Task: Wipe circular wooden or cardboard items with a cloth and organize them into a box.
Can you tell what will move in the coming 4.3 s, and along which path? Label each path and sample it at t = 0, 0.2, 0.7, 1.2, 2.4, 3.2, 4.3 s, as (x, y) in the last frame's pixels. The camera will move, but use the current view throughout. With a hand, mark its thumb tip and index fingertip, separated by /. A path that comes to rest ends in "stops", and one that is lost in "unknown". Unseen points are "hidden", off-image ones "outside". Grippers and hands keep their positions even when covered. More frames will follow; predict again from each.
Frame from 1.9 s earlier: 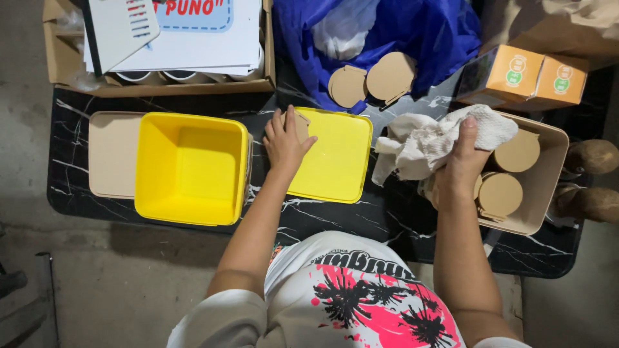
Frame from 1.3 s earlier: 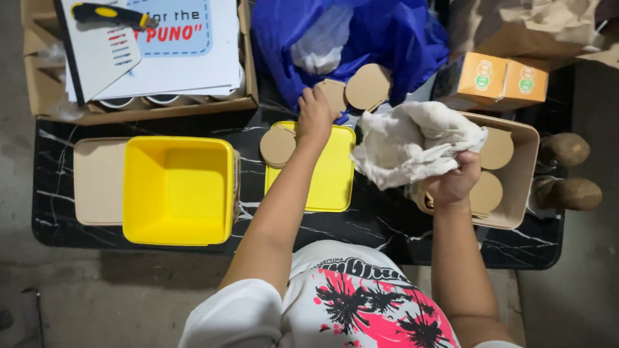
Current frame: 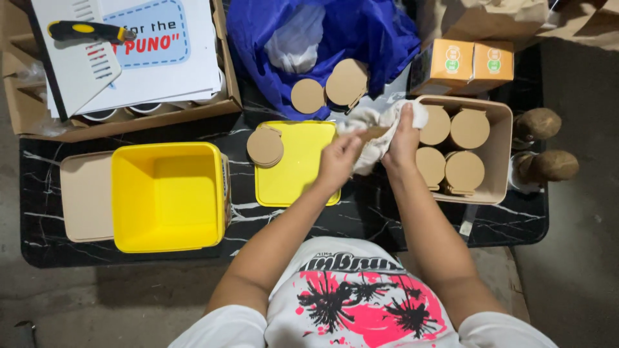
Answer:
white cloth: (381, 126) (373, 128) (387, 118) (386, 117) (394, 128) (390, 132) (399, 136)
tan round disc: (368, 134) (355, 136) (365, 129) (361, 133) (279, 137) (265, 147) (265, 147)
left hand: (359, 140)/(363, 131) (353, 125)/(358, 114) (363, 140)/(362, 132) (358, 136)/(359, 128) (263, 130)/(265, 116) (310, 123)/(310, 123) (312, 109)/(301, 91)
right hand: (408, 104)/(394, 103) (377, 125)/(363, 117) (382, 114)/(381, 113) (383, 116)/(379, 112) (412, 107)/(418, 101) (402, 122)/(405, 110) (422, 136)/(413, 121)

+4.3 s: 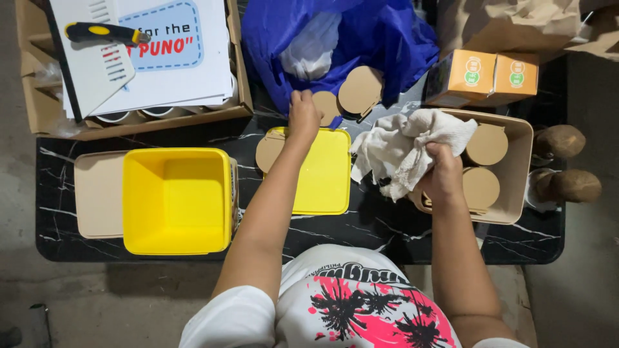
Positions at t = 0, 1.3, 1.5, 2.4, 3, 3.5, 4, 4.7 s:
white cloth: (408, 145) (395, 115) (392, 115) (408, 139) (399, 125) (396, 118) (424, 128) (421, 133)
tan round disc: (324, 107) (390, 137) (377, 134) (379, 125) hidden hidden (392, 135) (276, 150)
left hand: (321, 112)/(310, 94) (382, 153)/(383, 131) (368, 148)/(374, 129) (366, 128)/(361, 112) (389, 138)/(388, 129) (375, 155)/(375, 151) (391, 146)/(386, 152) (269, 140)/(256, 124)
right hand: (432, 146)/(424, 131) (409, 101)/(402, 101) (386, 112)/(391, 107) (423, 124)/(402, 116) (398, 124)/(395, 114) (375, 133)/(387, 119) (424, 116)/(421, 112) (467, 106)/(459, 94)

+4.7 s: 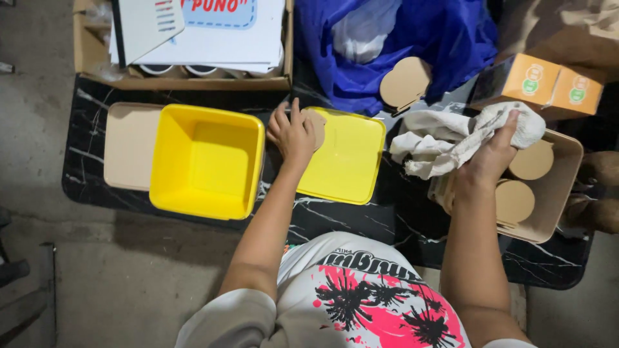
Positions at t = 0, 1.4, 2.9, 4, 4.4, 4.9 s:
white cloth: (462, 137) (438, 106) (440, 129) (435, 110) (433, 120) (447, 127)
tan round disc: (405, 81) (411, 125) (417, 118) (410, 136) (430, 132) (313, 117)
left hand: (305, 118)/(297, 100) (405, 131)/(403, 132) (396, 106)/(406, 105) (405, 128)/(412, 128) (424, 143)/(420, 138) (299, 111)/(303, 98)
right hand: (519, 115)/(511, 103) (424, 112)/(423, 108) (446, 119)/(429, 107) (439, 122)/(440, 112) (450, 110)/(448, 106) (450, 114)/(454, 115)

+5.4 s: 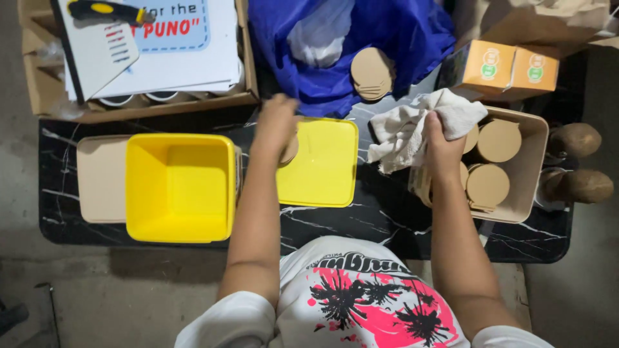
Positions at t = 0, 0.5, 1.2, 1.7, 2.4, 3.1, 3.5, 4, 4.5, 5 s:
white cloth: (420, 128) (415, 124) (401, 104) (402, 107) (411, 111) (404, 120) (396, 107) (399, 111) (399, 122) (410, 121)
tan round disc: (370, 68) (375, 65) (371, 128) (380, 134) (377, 119) (380, 99) (380, 121) (383, 120) (359, 102) (287, 132)
left hand: (297, 119)/(297, 105) (371, 76)/(368, 45) (373, 132)/(375, 123) (377, 143)/(381, 128) (377, 136)/(380, 128) (366, 113)/(373, 109) (370, 123)/(381, 125) (383, 127)/(383, 124) (343, 105)/(346, 104) (278, 130)/(270, 119)
right hand: (431, 115)/(431, 116) (424, 120)/(424, 120) (391, 101)/(396, 89) (400, 96)/(396, 92) (406, 102)/(409, 100) (376, 117)/(381, 110) (419, 98)/(383, 95) (405, 94)/(406, 90) (399, 109)/(409, 101) (433, 101)/(435, 92)

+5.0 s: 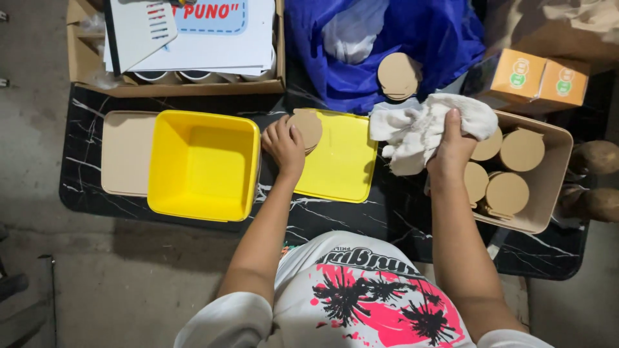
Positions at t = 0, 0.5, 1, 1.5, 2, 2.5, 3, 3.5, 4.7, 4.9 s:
white cloth: (427, 130) (434, 128) (443, 120) (431, 122) (420, 107) (420, 115) (412, 112) (408, 119) (421, 127) (405, 128)
tan round disc: (398, 72) (398, 72) (399, 77) (397, 97) (384, 134) (382, 121) (382, 127) hidden (399, 127) (375, 141)
left hand: (295, 126)/(288, 115) (379, 99)/(374, 80) (395, 85)/(383, 57) (387, 109)/(379, 98) (389, 143)/(387, 143) (382, 135)/(385, 131) (381, 136)/(380, 129) (378, 112)/(380, 118) (393, 139)/(404, 136) (381, 150)/(388, 153)
right hand: (453, 111)/(455, 103) (455, 120)/(462, 109) (447, 131)/(453, 114) (419, 130)/(422, 117) (398, 113)/(405, 102) (400, 116)/(406, 107) (396, 112)/(395, 108) (386, 122)/(388, 116) (425, 120)/(430, 115) (405, 126)/(409, 120)

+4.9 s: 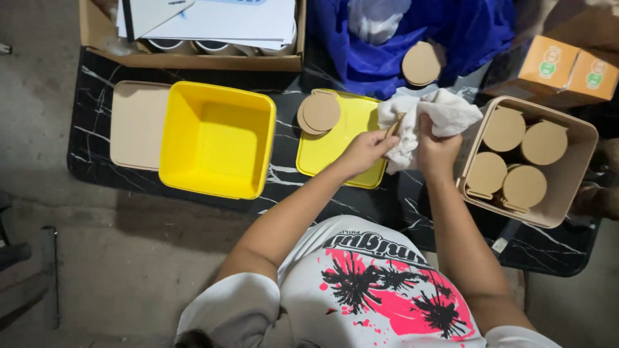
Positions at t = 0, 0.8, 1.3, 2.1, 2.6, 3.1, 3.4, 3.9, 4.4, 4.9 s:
white cloth: (427, 116) (427, 108) (437, 105) stops
tan round disc: (394, 129) (318, 111) hidden hidden hidden hidden hidden hidden hidden hidden
stack of tan round discs: hidden hidden (321, 111) (358, 139) (380, 143) (405, 144) (424, 143) (450, 147) (454, 145) (456, 143)
left hand: (396, 139)/(403, 143) (316, 116)/(297, 93) (331, 132)/(321, 86) (361, 144)/(357, 107) (382, 150)/(380, 110) (403, 148)/(402, 106) (422, 148)/(420, 108) (447, 153)/(443, 112) (461, 165)/(451, 115) (459, 156)/(450, 113)
right hand: (423, 116)/(427, 110) (424, 109)/(440, 99) (414, 110)/(428, 94) (375, 147)/(372, 118) (397, 153)/(392, 117) (423, 156)/(420, 114) (421, 159)/(431, 119) (453, 163)/(460, 121) (466, 145)/(465, 119) (447, 171)/(458, 120)

